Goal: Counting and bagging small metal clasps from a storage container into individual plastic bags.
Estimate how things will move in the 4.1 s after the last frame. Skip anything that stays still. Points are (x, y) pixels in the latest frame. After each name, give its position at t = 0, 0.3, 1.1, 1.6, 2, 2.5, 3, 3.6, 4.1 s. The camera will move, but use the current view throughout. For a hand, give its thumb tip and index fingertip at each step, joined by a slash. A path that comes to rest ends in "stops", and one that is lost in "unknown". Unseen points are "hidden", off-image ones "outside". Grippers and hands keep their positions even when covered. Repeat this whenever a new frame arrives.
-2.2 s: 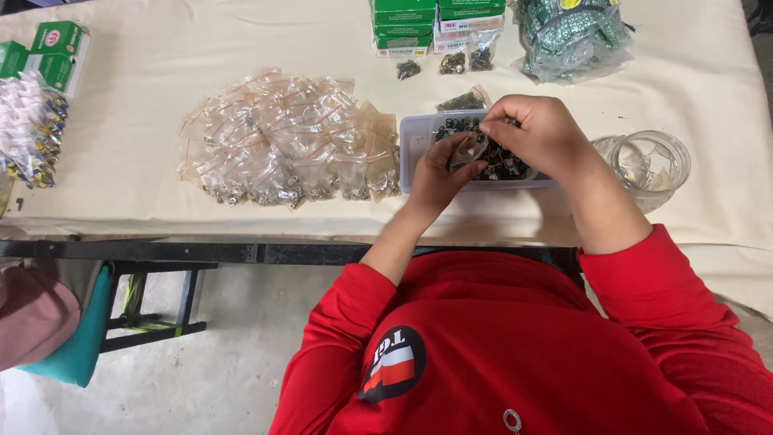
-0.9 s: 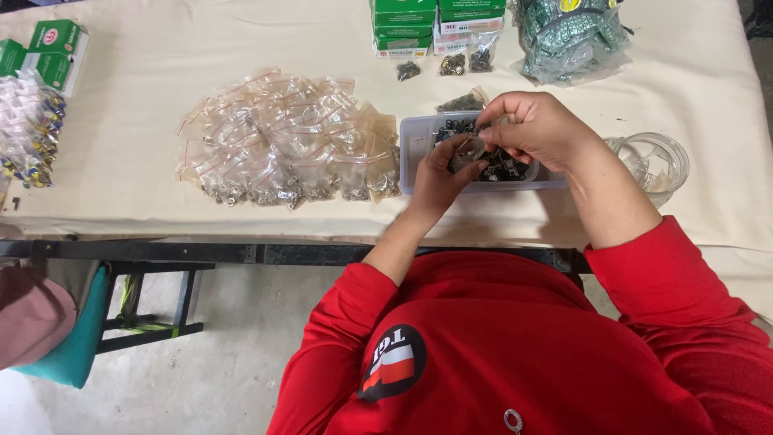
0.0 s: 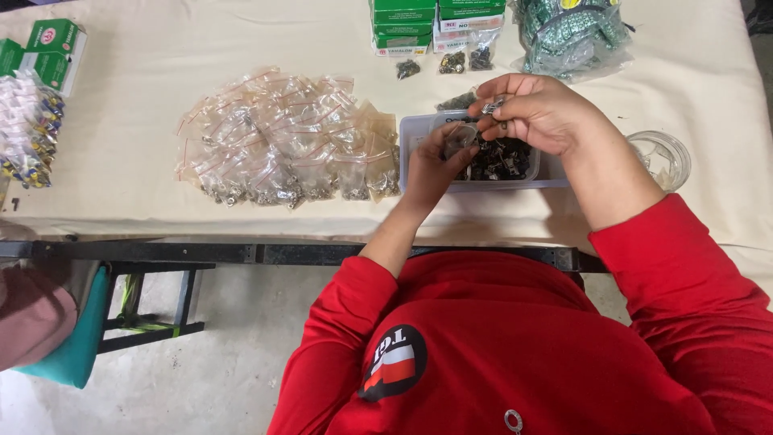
bunch of silver metal clasps: (493, 108) (483, 117) (470, 122) (480, 112) (472, 119) (481, 123) (469, 121) hidden hidden
right hand: (494, 116)/(479, 98) (483, 128)/(459, 124) (470, 130)/(457, 122) (484, 118)/(465, 101) (470, 122)/(459, 124) (471, 113)/(464, 113) (469, 119)/(454, 111) (468, 127)/(461, 113) (483, 143)/(468, 141)

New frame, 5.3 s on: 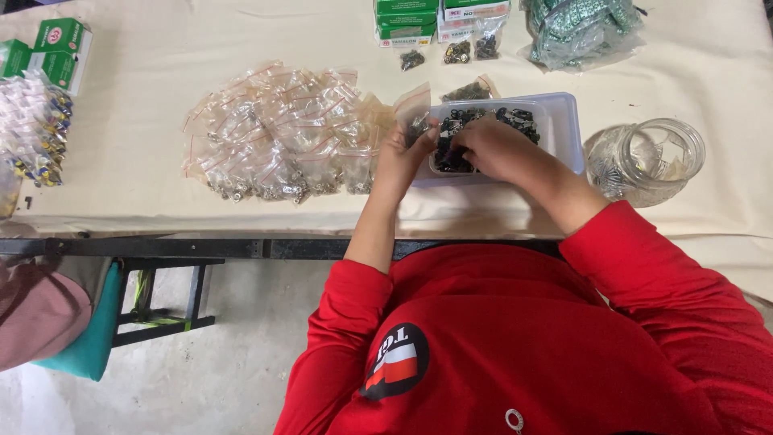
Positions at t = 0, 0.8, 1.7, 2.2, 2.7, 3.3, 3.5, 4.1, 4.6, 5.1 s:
small clear zip bag: (413, 112) (435, 123) (445, 130) (443, 134) (438, 144) (447, 153) (450, 158) (455, 157) (454, 156) (446, 156)
left hand: (437, 131)/(430, 112) (448, 138)/(443, 119) (451, 135)/(451, 118) (446, 136)/(451, 111) (452, 152)/(458, 127) (456, 176)/(462, 138) (461, 175)/(464, 143) stops
right hand: (464, 153)/(457, 146) (484, 139)/(485, 137) (475, 150)/(471, 147) (491, 131)/(483, 123) (471, 150)/(465, 149) (477, 159)/(484, 160) (472, 165)/(481, 163) (485, 138)/(481, 130) (485, 143)/(467, 133) (459, 150)/(442, 141)

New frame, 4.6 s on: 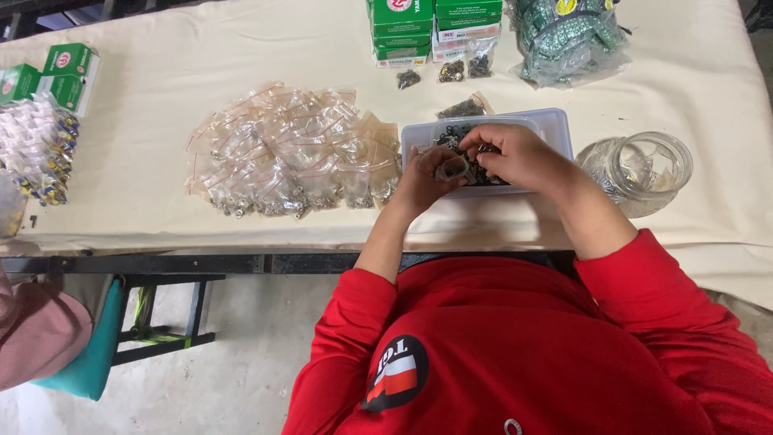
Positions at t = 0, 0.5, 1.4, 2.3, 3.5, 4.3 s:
small purple tool: hidden hidden (489, 151) hidden (452, 138) (452, 138)
left hand: (465, 183)/(459, 158) (462, 183)/(455, 156) (464, 183)/(458, 155) (462, 180)/(457, 157) (452, 193)/(455, 160) (454, 178)/(450, 153)
right hand: (480, 157)/(463, 147) (456, 164)/(439, 155) (514, 160)/(511, 168) (505, 147)/(500, 138) (510, 142)/(506, 143) (504, 153)/(499, 142)

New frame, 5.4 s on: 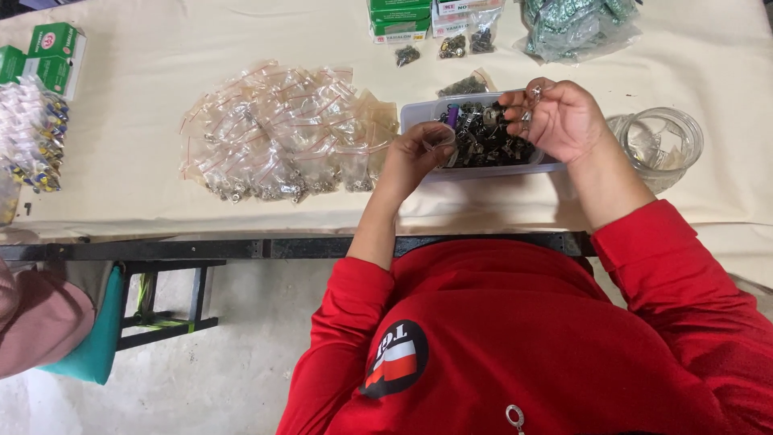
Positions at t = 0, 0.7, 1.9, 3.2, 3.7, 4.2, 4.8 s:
bunch of silver metal clasps: (530, 106) (482, 151) (524, 113) hidden hidden (514, 112) (517, 122)
right hand: (540, 88)/(532, 96) (491, 147)/(484, 139) (513, 86)/(513, 90) (479, 147)/(478, 143) (490, 138)/(490, 139) (524, 95)/(513, 92) (475, 126)/(466, 122)

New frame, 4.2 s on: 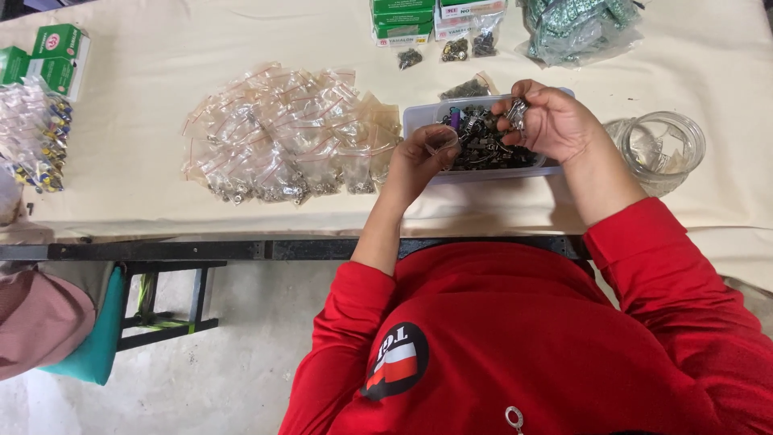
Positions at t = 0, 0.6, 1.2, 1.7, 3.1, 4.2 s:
small clear zip bag: (441, 143) (439, 142) (457, 145) (458, 151) stops
bunch of silver metal clasps: (516, 114) (519, 124) (522, 134) (465, 141) hidden hidden
left hand: (457, 153)/(449, 131) (453, 152)/(446, 130) (473, 157)/(466, 132) (478, 163)/(470, 133) (476, 172)/(473, 142) (482, 169)/(473, 137)
right hand: (526, 97)/(515, 94) (477, 127)/(467, 124) (503, 122)/(501, 117) (470, 142)/(466, 136) (472, 152)/(465, 143) (473, 143)/(459, 135)

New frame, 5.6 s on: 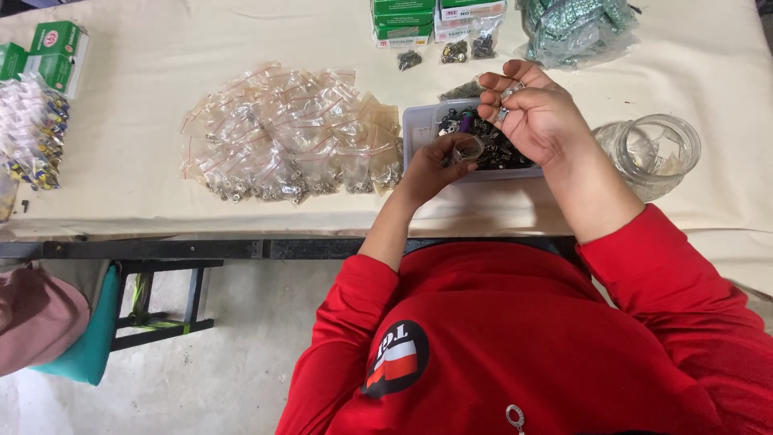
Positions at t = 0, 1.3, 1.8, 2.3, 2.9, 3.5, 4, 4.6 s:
bunch of silver metal clasps: (506, 101) (475, 135) hidden hidden hidden hidden hidden hidden
left hand: (474, 166)/(475, 142) (477, 168)/(471, 139) (475, 167)/(469, 135) (476, 170)/(477, 150) (470, 159)/(471, 138) (462, 157)/(463, 137) stops
right hand: (507, 108)/(506, 72) (476, 141)/(455, 118) (511, 121)/(505, 120) (494, 147)/(491, 136) (508, 132)/(504, 135) (534, 108)/(533, 89) (489, 142)/(487, 138) (486, 143)/(486, 135)

